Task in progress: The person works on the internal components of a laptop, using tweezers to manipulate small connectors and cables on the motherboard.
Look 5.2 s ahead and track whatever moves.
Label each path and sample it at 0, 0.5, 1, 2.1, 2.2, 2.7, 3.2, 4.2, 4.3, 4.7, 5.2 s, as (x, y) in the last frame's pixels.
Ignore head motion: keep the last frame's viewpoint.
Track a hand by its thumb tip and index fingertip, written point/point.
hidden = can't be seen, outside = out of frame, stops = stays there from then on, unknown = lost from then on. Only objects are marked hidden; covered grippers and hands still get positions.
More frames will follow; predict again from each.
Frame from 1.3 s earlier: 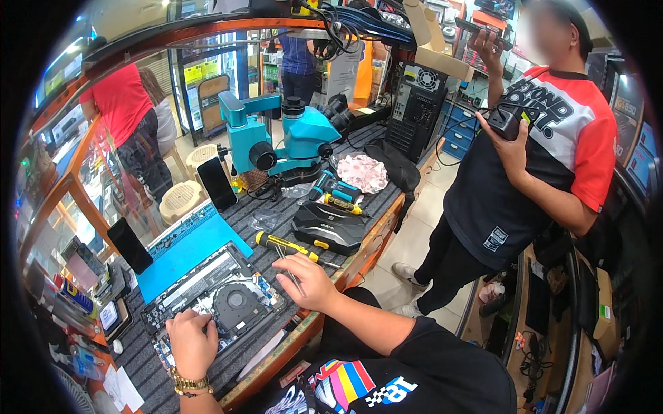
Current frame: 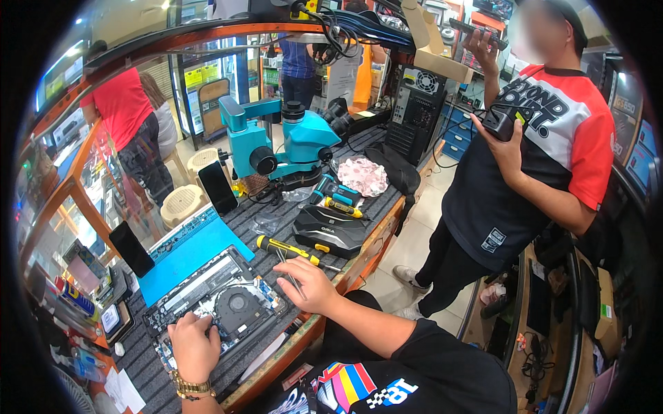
silver metal tweezers: (290, 274) (291, 274) (291, 274) (289, 277) (290, 277) (289, 275) (286, 274) (281, 267) (280, 266) (285, 268) (286, 270)
left hand: (212, 330)/(210, 322) (212, 331)/(209, 323) (211, 330)/(209, 323) (212, 329)/(210, 321) (213, 330)/(210, 322) (213, 330)/(209, 324) (210, 324)/(208, 321) (176, 385)/(173, 382) (177, 389)/(173, 386) (182, 394)/(173, 388) (182, 393)/(171, 387)

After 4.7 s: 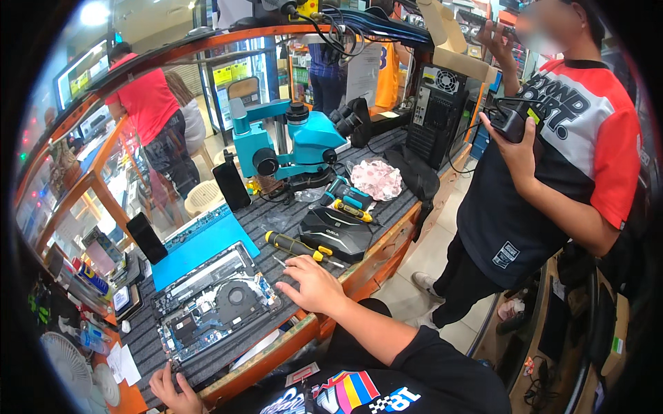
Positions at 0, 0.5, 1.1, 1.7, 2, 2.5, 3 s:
left hand: (177, 373)/(169, 367) (177, 372)/(167, 366) (179, 369)/(167, 359) (190, 374)/(172, 361) (192, 371)/(167, 356) (202, 372)/(157, 350) (213, 381)/(165, 354)
right hand: (280, 285)/(286, 274) (285, 284)/(288, 275) (353, 312)/(354, 301) (366, 340)/(366, 329) (362, 324)/(360, 315) (286, 291)/(279, 266) (279, 291)/(276, 262)

